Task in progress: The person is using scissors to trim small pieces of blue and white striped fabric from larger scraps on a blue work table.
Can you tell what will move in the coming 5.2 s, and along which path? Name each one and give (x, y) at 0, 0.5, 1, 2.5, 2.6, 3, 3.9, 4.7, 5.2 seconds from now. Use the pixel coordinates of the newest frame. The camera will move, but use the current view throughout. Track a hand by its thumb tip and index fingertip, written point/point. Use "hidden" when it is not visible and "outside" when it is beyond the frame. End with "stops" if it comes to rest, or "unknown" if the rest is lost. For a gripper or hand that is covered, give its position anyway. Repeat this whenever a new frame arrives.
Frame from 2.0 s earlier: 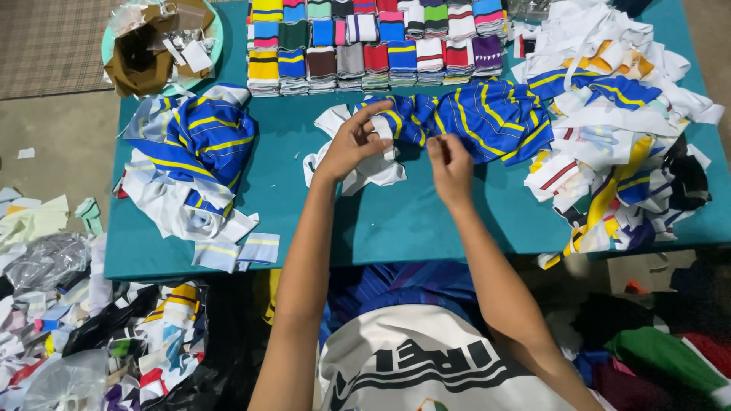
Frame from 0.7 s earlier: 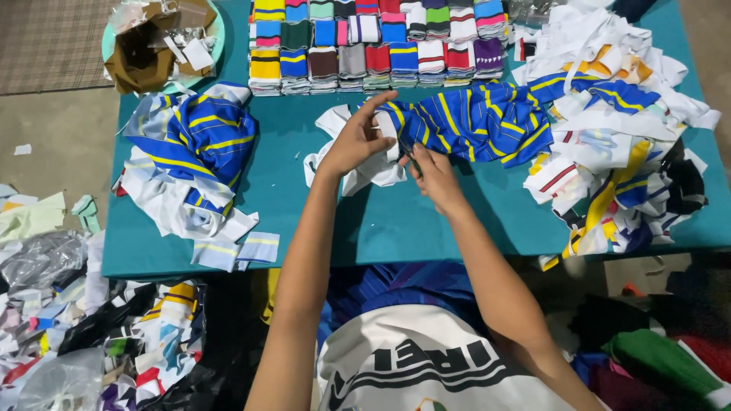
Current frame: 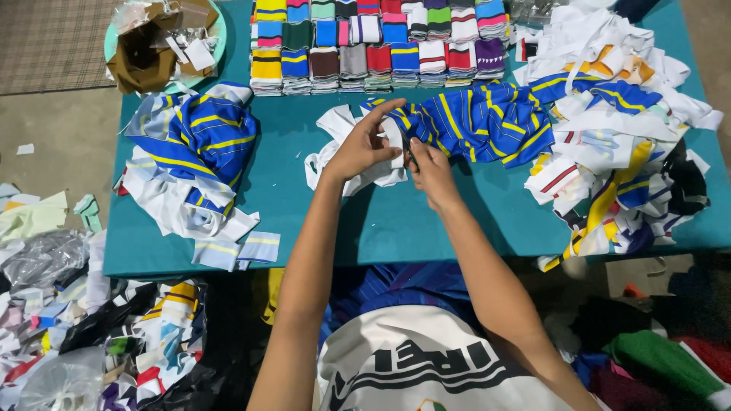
blue fabric with yellow stripes: (474, 121) (476, 121) (475, 123) (466, 145) (466, 145) (471, 130) stops
small red-handled scissors: (409, 153) (408, 151) (430, 139) (438, 136) (436, 135) (436, 123) (405, 145) (394, 149) (393, 153)
white fabric strip: (363, 162) (364, 163) (366, 161) (348, 144) (345, 145) (359, 163) (361, 162) (345, 152) (347, 153)
left hand: (402, 153)/(406, 93) (403, 158)/(411, 98) (389, 137)/(390, 112) (398, 182)/(412, 174) (402, 187)/(415, 178) (391, 149)/(392, 99) (399, 143)/(401, 94) (387, 141)/(375, 105) (383, 148)/(373, 109)
right hand: (412, 139)/(407, 163) (413, 137)/(406, 158) (428, 137)/(420, 156) (436, 145)/(434, 135) (428, 146)/(430, 135) (447, 114)/(427, 131) (411, 135)/(400, 155) (396, 137)/(392, 164) (397, 144)/(391, 164)

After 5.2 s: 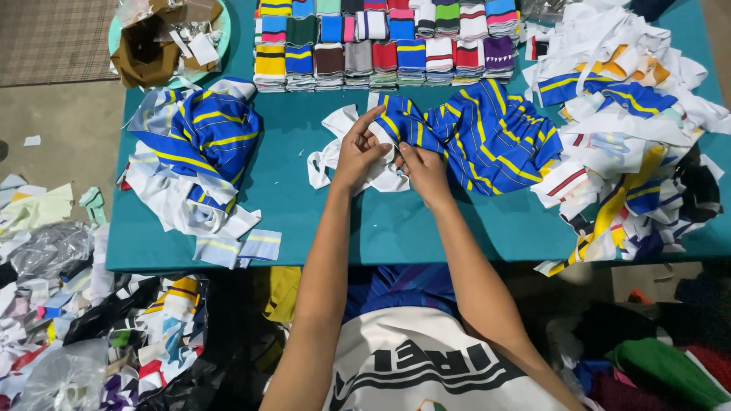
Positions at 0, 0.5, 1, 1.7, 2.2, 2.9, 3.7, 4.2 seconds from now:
blue fabric with yellow stripes: (480, 135) (480, 135) (478, 134) (478, 135) (478, 135) (466, 122) (474, 127) (472, 129)
small red-handled scissors: (399, 153) (396, 152) (396, 150) (396, 150) (396, 149) (510, 112) (406, 155) (404, 158)
left hand: (389, 149)/(379, 109) (388, 152)/(381, 108) (387, 152)/(381, 109) (389, 157)/(384, 113) (390, 158)/(388, 115) (375, 101)/(384, 80) (394, 137)/(398, 95) (400, 154)/(401, 102)
right hand: (402, 145)/(396, 164) (398, 142)/(396, 168) (400, 141)/(397, 167) (398, 137)/(401, 168) (400, 138)/(399, 166) (506, 107)/(509, 101) (417, 151)/(403, 170) (409, 148)/(395, 165)

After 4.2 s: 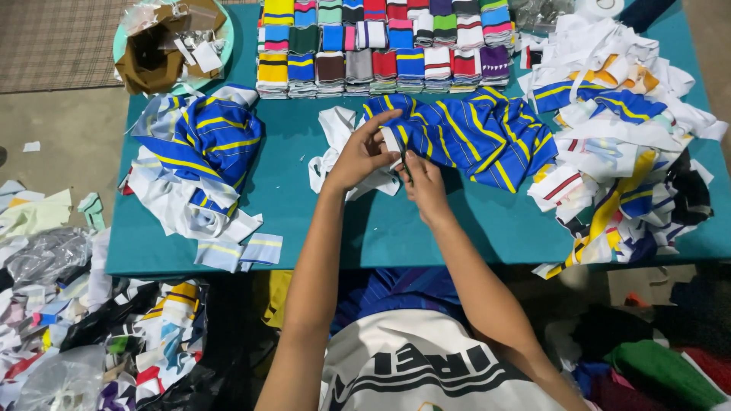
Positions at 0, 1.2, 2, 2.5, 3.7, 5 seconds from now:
small red-handled scissors: (404, 163) (404, 165) (405, 164) (405, 165) (407, 163) (499, 134)
left hand: (401, 159)/(402, 109) (401, 158)/(400, 103) (401, 162)/(402, 106) (403, 169)/(406, 110) (404, 180)/(412, 119) (393, 157)/(398, 142)
right hand: (409, 154)/(396, 171) (407, 158)/(399, 177) (407, 154)/(399, 174) (407, 152)/(401, 173) (408, 151)/(402, 172) (490, 147)/(502, 134)

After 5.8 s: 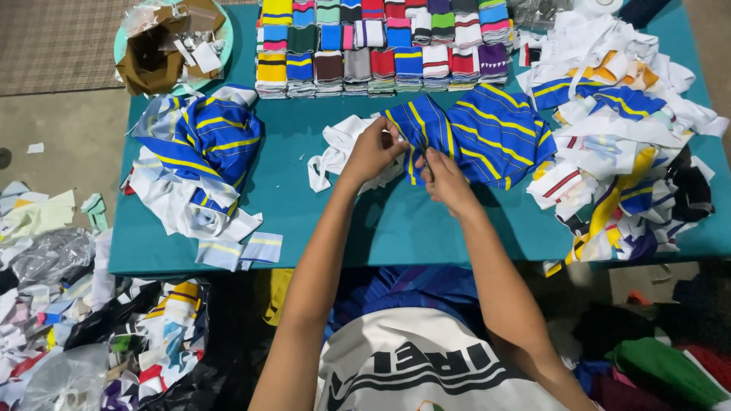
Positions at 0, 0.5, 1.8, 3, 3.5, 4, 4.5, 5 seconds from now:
small red-handled scissors: (426, 160) (413, 181) (410, 182) (400, 169) (398, 167) (404, 170) stops
left hand: (408, 147)/(398, 139) (395, 145)/(396, 117) (399, 131)/(400, 143) (381, 129)/(382, 111) (385, 134)/(382, 119) (400, 145)/(389, 134) (394, 146)/(395, 127) (393, 143)/(395, 124)
right hand: (431, 150)/(418, 164) (418, 168)/(406, 186) (411, 165)/(398, 183) (404, 149)/(389, 169) (404, 149)/(394, 172) (410, 153)/(398, 171) (410, 147)/(400, 163) (411, 145)/(399, 174)

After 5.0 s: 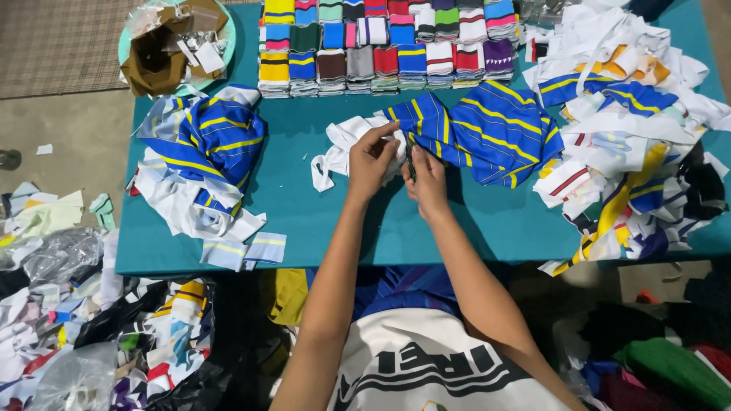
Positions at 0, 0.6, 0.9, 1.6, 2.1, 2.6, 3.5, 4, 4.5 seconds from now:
left hand: (398, 140)/(399, 121) (405, 150)/(396, 126) (403, 159)/(389, 132) (405, 148)/(403, 125) (403, 152)/(398, 121) (406, 153)/(398, 115) (407, 171)/(400, 120) (410, 175)/(402, 119) (411, 180)/(404, 124)

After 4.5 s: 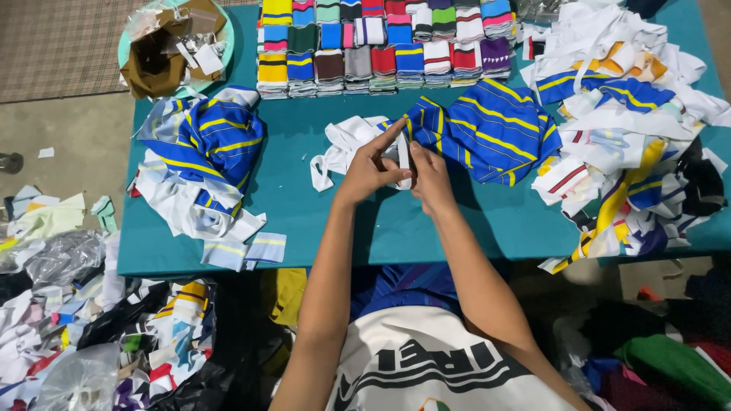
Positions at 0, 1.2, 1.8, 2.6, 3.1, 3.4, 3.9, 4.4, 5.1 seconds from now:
blue fabric with yellow stripes: (480, 130) (481, 113) (476, 131) stops
small red-handled scissors: (411, 160) (483, 113) (459, 150) (466, 138) (463, 139) (475, 124) (475, 126) (421, 158) (404, 153)
white fabric strip: (352, 148) (366, 155) (348, 150) (347, 150) (348, 147) (357, 156) stops
left hand: (410, 179)/(403, 123) (368, 92)/(373, 75) (393, 149)/(395, 130) (397, 143)/(407, 118) (403, 157)/(408, 149) (378, 118)/(393, 108) (395, 128)/(405, 110) (395, 139)/(404, 97) (388, 129)/(395, 87)
right hand: (408, 136)/(404, 160) (478, 114)/(478, 104) (448, 157)/(454, 150) (463, 146)/(466, 138) (456, 142)/(463, 135) (467, 123)/(465, 118) (470, 129)/(471, 122) (429, 142)/(410, 160) (412, 141)/(395, 161)

